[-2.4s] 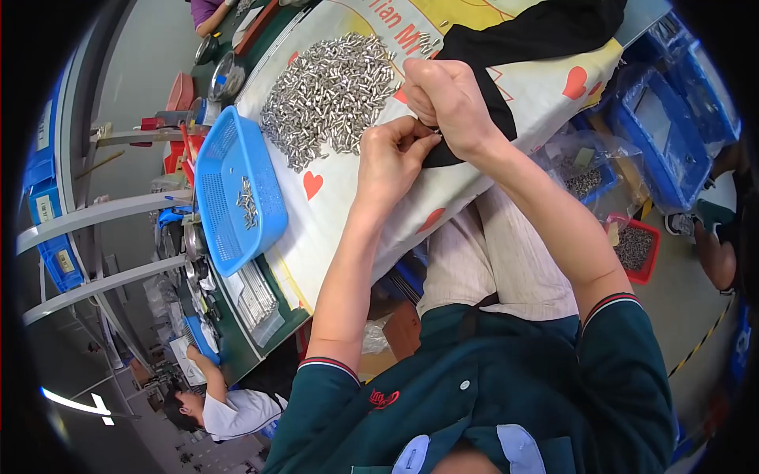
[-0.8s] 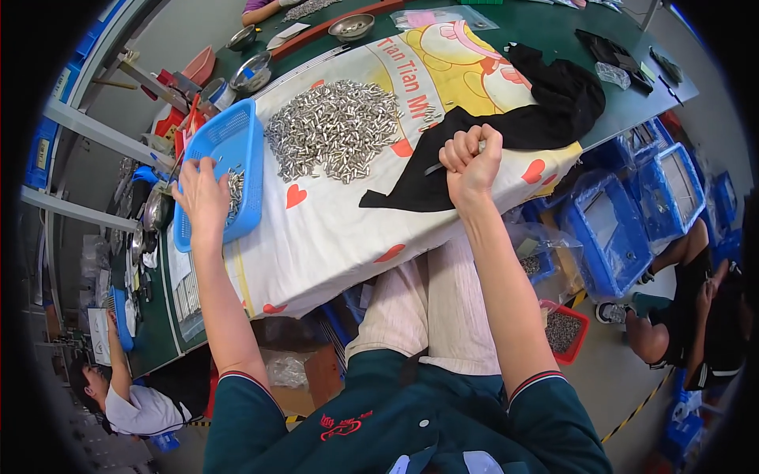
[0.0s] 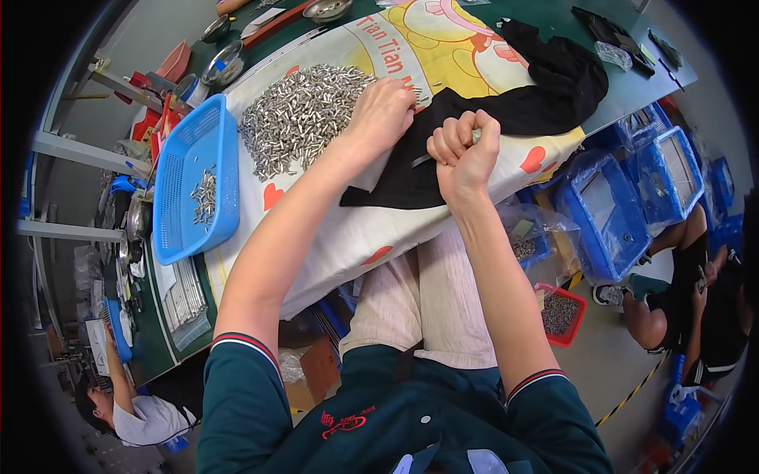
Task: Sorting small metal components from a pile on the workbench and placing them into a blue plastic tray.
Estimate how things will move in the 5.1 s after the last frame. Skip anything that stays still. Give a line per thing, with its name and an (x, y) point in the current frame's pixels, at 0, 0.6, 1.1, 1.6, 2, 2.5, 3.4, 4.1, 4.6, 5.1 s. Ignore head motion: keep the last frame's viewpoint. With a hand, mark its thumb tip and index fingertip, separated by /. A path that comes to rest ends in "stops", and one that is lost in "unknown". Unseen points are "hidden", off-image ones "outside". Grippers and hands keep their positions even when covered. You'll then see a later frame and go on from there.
slim metal scraping tool: (423, 158) (423, 159) (420, 158) (417, 158) (415, 158) (407, 155) (418, 149) stops
left hand: (403, 112)/(405, 106) (399, 137)/(394, 131) (397, 168)/(395, 164) stops

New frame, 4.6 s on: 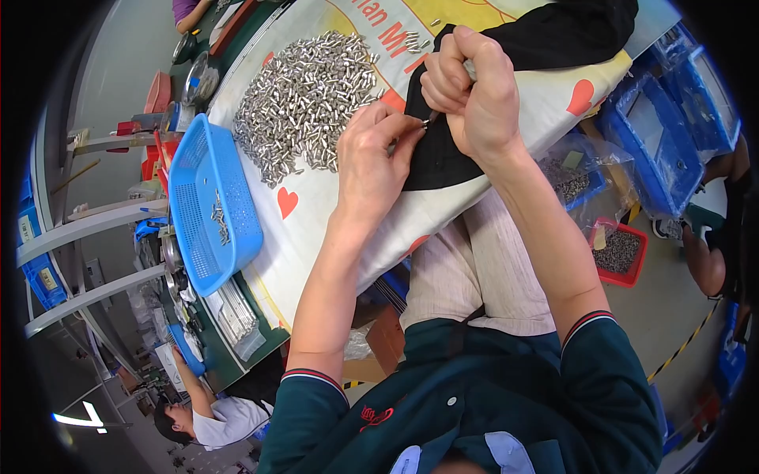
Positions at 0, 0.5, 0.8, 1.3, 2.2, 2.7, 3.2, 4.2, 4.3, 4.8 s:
small silver metal pin: (425, 122) (425, 122) (422, 123) (424, 118) (387, 101) (396, 106) (400, 50) hidden hidden hidden
left hand: (414, 135)/(411, 129) (411, 133)/(409, 130) (411, 133)/(407, 129) (415, 127)/(413, 116) (372, 101)/(392, 99) (377, 100)/(406, 100) (392, 49)/(396, 64) (405, 88)/(395, 89) (413, 118)/(404, 115) (413, 131)/(406, 130)
right hand: (451, 35)/(468, 86) (423, 40)/(440, 89) (421, 41)/(439, 88) (466, 37)/(474, 82) (473, 35)/(474, 81) (473, 33)/(474, 80) (472, 37)/(473, 81) (471, 37)/(474, 81) (470, 37)/(473, 81) (461, 42)/(471, 88)

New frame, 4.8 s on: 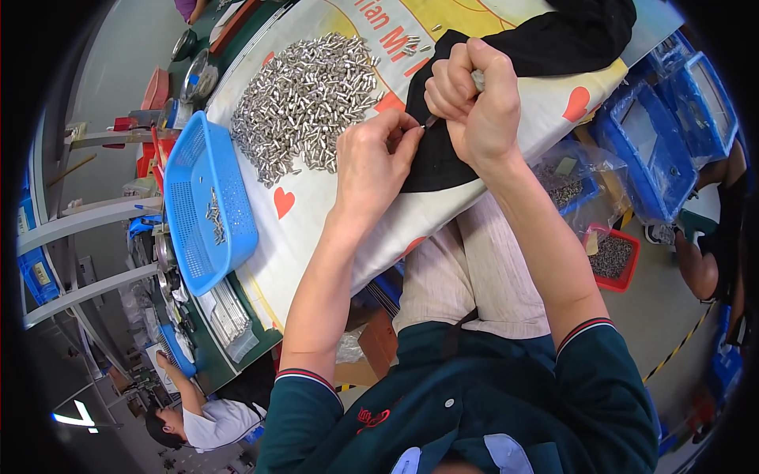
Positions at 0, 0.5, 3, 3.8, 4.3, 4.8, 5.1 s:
small silver metal pin: (423, 128) (423, 127) (405, 53) hidden hidden hidden hidden
left hand: (413, 134)/(406, 133) (411, 132)/(406, 130) (396, 59)/(388, 58) (408, 132)/(402, 125) (411, 136)/(406, 132) stops

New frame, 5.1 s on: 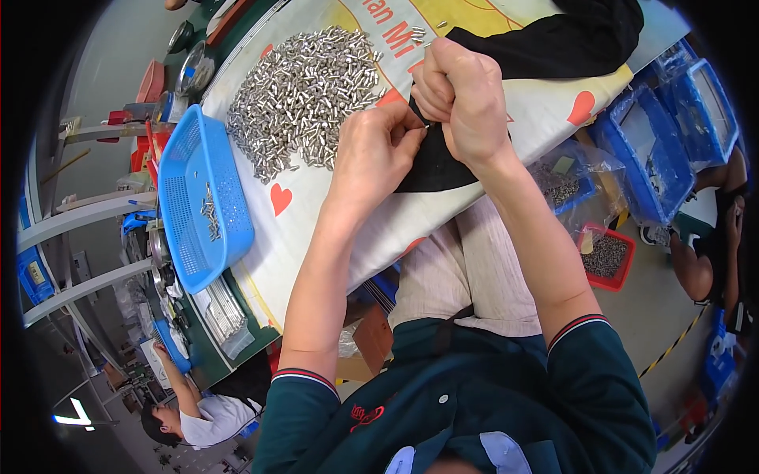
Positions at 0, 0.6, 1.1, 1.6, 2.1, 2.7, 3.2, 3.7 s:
small silver metal pin: (427, 127) (429, 128) (428, 128) (428, 128) (427, 127) (408, 105) (399, 105) (395, 107)
left hand: (415, 131)/(411, 127) (412, 136)/(410, 133) (413, 136)/(411, 133) (413, 132)/(411, 129) (418, 139)/(413, 125) (393, 105)/(403, 101) (386, 108)/(396, 95) (382, 109)/(396, 95)
right hand: (436, 41)/(449, 95) (478, 42)/(482, 95) (479, 42)/(483, 96) (412, 50)/(431, 102) (478, 37)/(482, 82) (479, 37)/(482, 84) (480, 36)/(482, 83) (477, 43)/(485, 84)

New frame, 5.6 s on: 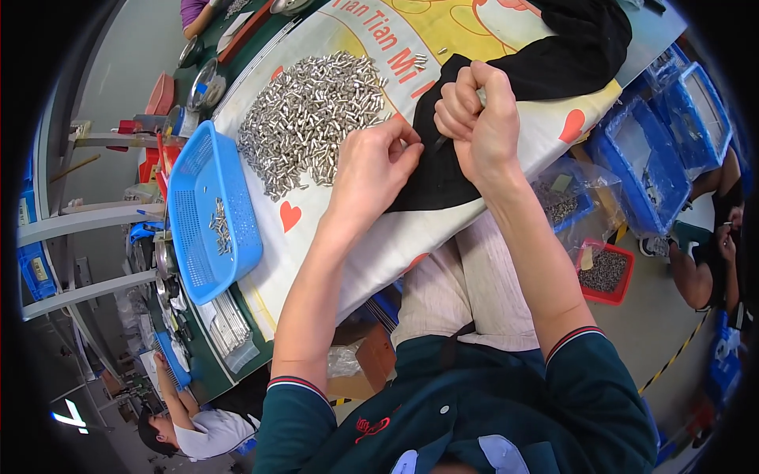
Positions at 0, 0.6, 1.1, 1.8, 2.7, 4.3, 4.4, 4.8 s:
left hand: (411, 147)/(406, 144) (412, 160)/(405, 159) (412, 160)/(406, 158) (412, 159)/(407, 159) (411, 159)/(406, 159) (402, 85)/(407, 97) (407, 72)/(394, 84) (404, 70)/(396, 71)
right hand: (472, 65)/(477, 110) (462, 72)/(469, 122) (462, 72)/(467, 122) (464, 72)/(468, 123) (413, 80)/(433, 127) unknown

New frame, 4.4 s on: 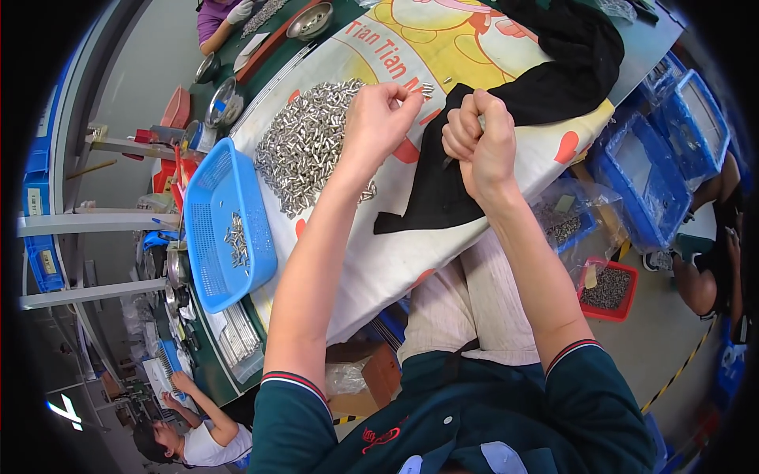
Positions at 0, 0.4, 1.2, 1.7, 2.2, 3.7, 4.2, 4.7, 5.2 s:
small silver metal pin: hidden hidden (430, 174) (431, 175) (430, 174) (417, 162) hidden hidden hidden
left hand: (418, 100)/(407, 111) (415, 97)/(408, 98) (422, 182)/(415, 180) (422, 182)/(415, 180) (421, 180)/(417, 178) (401, 164)/(413, 155) (382, 136)/(399, 160) (432, 83)/(405, 91) (432, 87)/(407, 91)
right hand: (478, 90)/(478, 133) (478, 92)/(479, 132) (459, 103)/(471, 145) (459, 100)/(470, 145) (451, 96)/(460, 142) unknown

